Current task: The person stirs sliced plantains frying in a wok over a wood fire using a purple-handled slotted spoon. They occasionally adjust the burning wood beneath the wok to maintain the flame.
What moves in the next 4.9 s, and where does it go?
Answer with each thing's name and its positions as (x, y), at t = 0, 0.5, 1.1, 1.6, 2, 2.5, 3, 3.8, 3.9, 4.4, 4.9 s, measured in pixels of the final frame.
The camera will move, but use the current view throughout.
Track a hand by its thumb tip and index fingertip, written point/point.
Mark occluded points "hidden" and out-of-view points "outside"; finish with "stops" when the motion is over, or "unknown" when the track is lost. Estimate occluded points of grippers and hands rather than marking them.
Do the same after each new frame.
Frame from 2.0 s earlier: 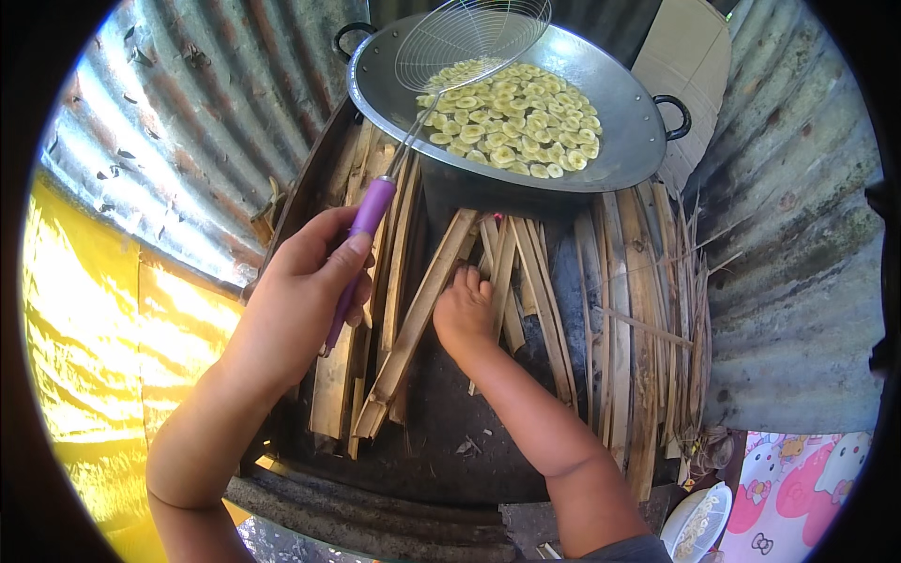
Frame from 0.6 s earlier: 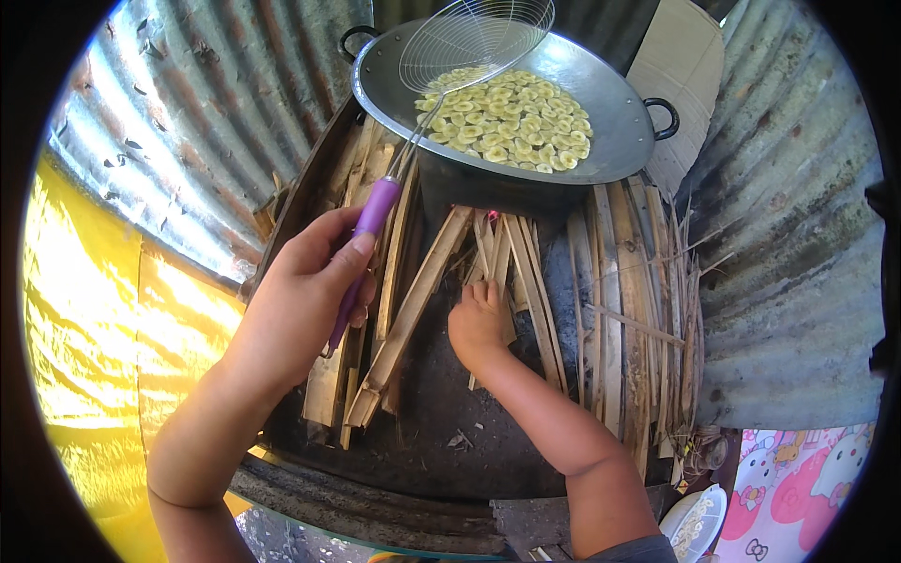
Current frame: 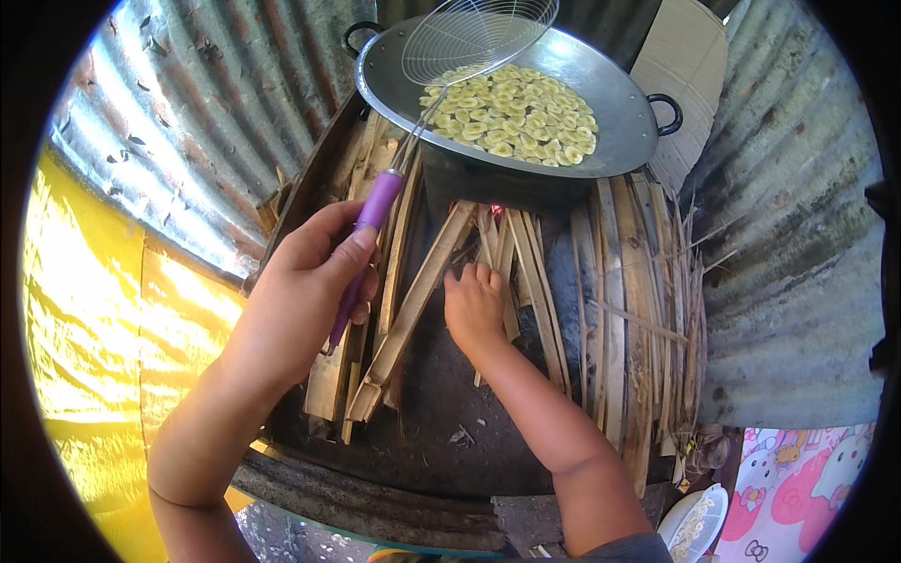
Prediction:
purple-handled wire skimmer: (407, 145) (404, 144) (476, 169) (671, 140) (584, 134) (652, 138) (631, 104) (611, 150) (595, 170) (655, 147) (644, 105)
thin split firewood stick: (500, 279) (489, 292) (427, 434) stops
left hand: (369, 228)/(378, 221) (363, 227)/(373, 220) (464, 257)/(470, 243) (633, 287)/(612, 232) (559, 352)/(557, 287) (533, 308)/(538, 250) (508, 294)/(512, 237) (604, 319)/(589, 255) (616, 315)/(594, 251) (693, 296)/(663, 229) (668, 272)/(636, 209)
right hand: (456, 287)/(458, 286) (470, 269)/(473, 249) (512, 359)/(510, 309) (678, 319)/(707, 229) (636, 235)/(635, 179) (691, 218)/(689, 174) (657, 156)/(656, 134) (664, 257)/(663, 204) (659, 272)/(652, 220) (702, 238)/(697, 191) (682, 172)/(682, 148)

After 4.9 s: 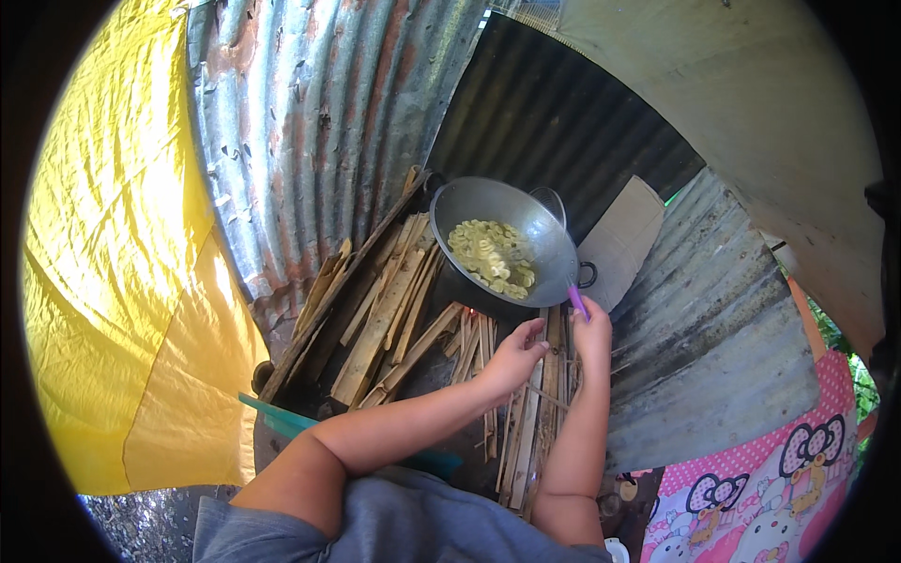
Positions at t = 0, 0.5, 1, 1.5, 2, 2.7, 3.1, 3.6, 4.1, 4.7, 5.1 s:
purple-handled wire skimmer: (567, 273) (564, 263) (528, 283) (536, 302) (560, 295) (566, 270) (531, 278) (537, 288) (574, 282) (571, 271) (563, 260)
left hand: (548, 344)/(543, 321) (539, 338)/(536, 316) (527, 330)/(523, 317) (536, 338)/(537, 336) (561, 348)/(560, 339) (553, 335)/(551, 321) (547, 329)/(541, 320) (552, 337)/(542, 324) (563, 358)/(557, 339) (554, 346)/(548, 327) (542, 330)/(538, 317)
right hand: (577, 309)/(583, 296) (573, 294)/(578, 281) (555, 328)/(557, 306) (560, 344)/(556, 317) (581, 331)/(582, 311) (566, 292)/(573, 282) (549, 316)/(553, 300) (552, 333)/(553, 312) (591, 324)/(595, 309) (572, 300)/(579, 290) (573, 291)/(578, 281)

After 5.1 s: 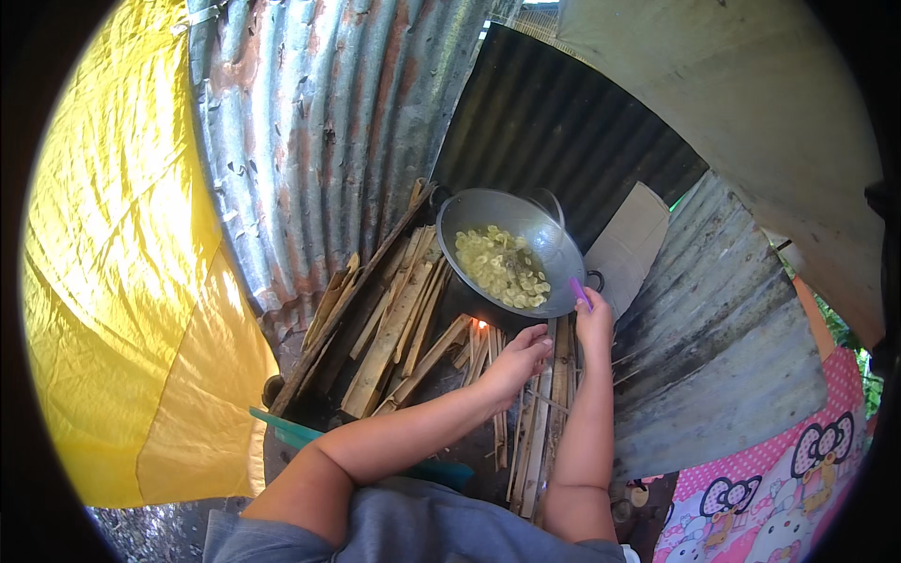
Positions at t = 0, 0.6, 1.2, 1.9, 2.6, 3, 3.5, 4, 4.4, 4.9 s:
purple-handled wire skimmer: (570, 270) (543, 314) (555, 315) (557, 293) (582, 268) (571, 278) (560, 265) (550, 312) (556, 321) (569, 308)
left hand: (550, 341)/(546, 328) (545, 346)/(548, 340) (548, 360)/(548, 356) (557, 353)/(549, 344) (546, 342)/(535, 332) (550, 345)/(540, 335) (534, 341)/(523, 330) (528, 340)/(525, 331) (538, 350)/(539, 342) (554, 355)/(553, 344)
right hand: (581, 301)/(585, 291) (566, 348)/(565, 325) (575, 357)/(577, 338) (570, 323)/(574, 313) (590, 301)/(593, 290) (586, 311)/(590, 301) (573, 296)/(577, 286) (576, 354)/(575, 335) (578, 367)/(578, 349) (589, 341)/(589, 321)

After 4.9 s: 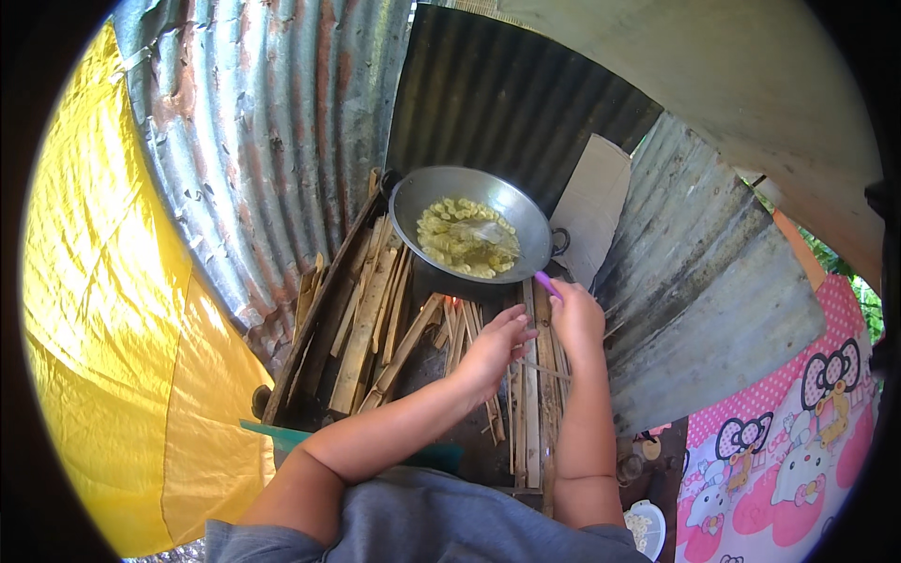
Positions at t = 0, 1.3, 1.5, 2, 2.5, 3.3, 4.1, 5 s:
purple-handled wire skimmer: (531, 267) (495, 249) (511, 278) (517, 283) (531, 267) (519, 241) (516, 286) (524, 258)
left hand: (520, 317)/(520, 307) (478, 295)/(496, 293) (485, 306)/(488, 297) (492, 306)/(496, 303) (512, 322)/(511, 319) (499, 329)/(502, 312) (510, 330)/(516, 322) (515, 328)/(518, 316)
right hand: (557, 298)/(554, 278) (514, 276)/(514, 257) (544, 323)/(543, 299) (548, 322)/(545, 299) (555, 296)/(555, 279) (526, 265)/(530, 255) (546, 327)/(545, 309) (539, 284)/(544, 273)

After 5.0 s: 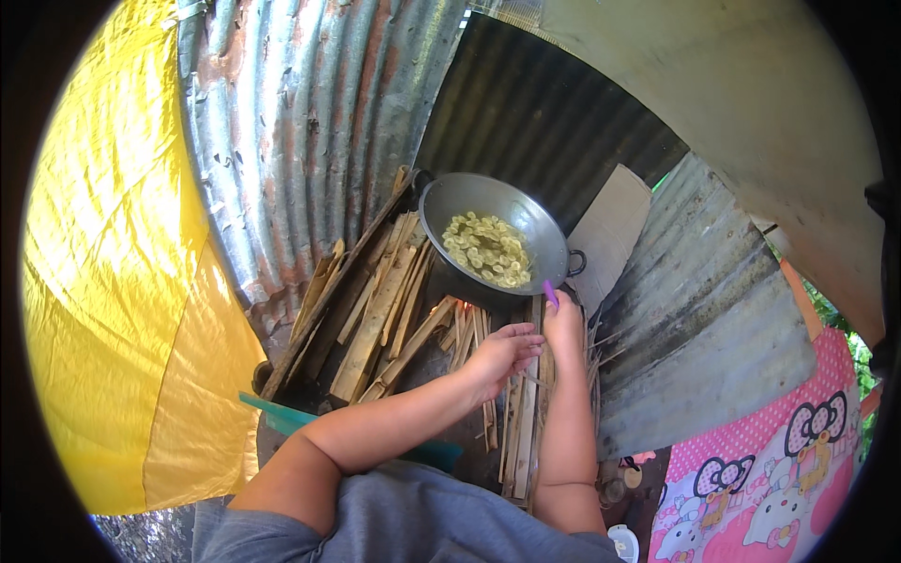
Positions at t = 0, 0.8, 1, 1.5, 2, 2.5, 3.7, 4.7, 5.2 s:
purple-handled wire skimmer: (543, 273) (531, 296) (519, 278) (540, 290) (569, 267) (561, 261) (525, 280) (527, 292) (546, 269)
right hand: (554, 300)/(560, 291) (559, 337)/(559, 316) (541, 321)/(542, 301) (564, 333)/(563, 311) (581, 301)/(585, 287) (569, 290)/(574, 279) (548, 322)/(549, 300) (554, 331)/(552, 311) (557, 290)/(561, 282)

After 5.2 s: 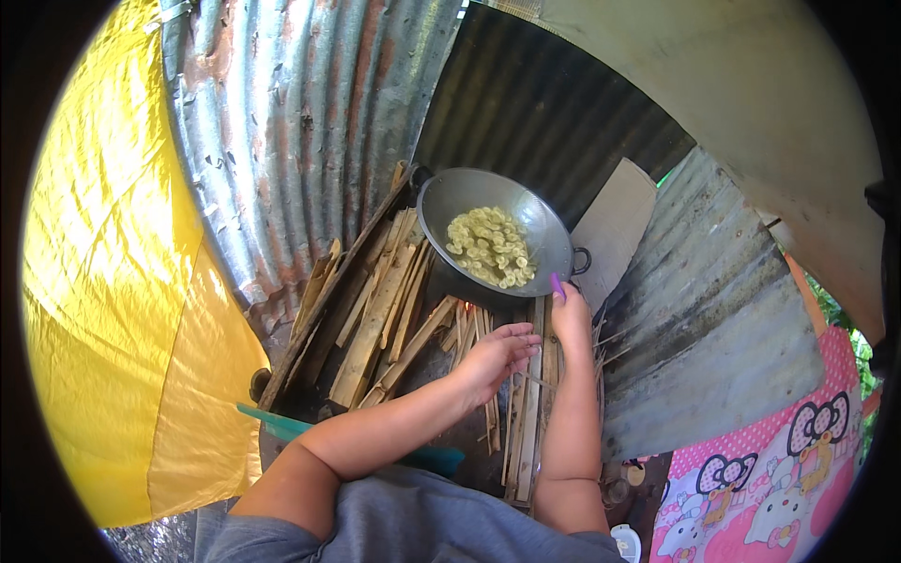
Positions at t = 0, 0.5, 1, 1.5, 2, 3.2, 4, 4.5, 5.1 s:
purple-handled wire skimmer: (550, 269) (531, 248) (526, 283) (550, 280) (574, 266) (534, 297) (538, 288) (542, 278) (513, 256)
left hand: (524, 338)/(531, 327) (519, 333)/(527, 322) (536, 347)/(544, 338) (540, 353)/(547, 342) (535, 352)/(541, 340) (533, 348)/(541, 337) (521, 353)/(530, 342) (508, 341)/(516, 330) (511, 341)/(519, 329)
right hand: (561, 291)/(566, 282) (541, 273)/(542, 261) (553, 320)/(553, 301) (573, 322)/(572, 302) (588, 297)/(592, 283) (562, 331)/(562, 313) (564, 324)/(562, 308) (556, 303)/(559, 295) (530, 282)/(531, 270)

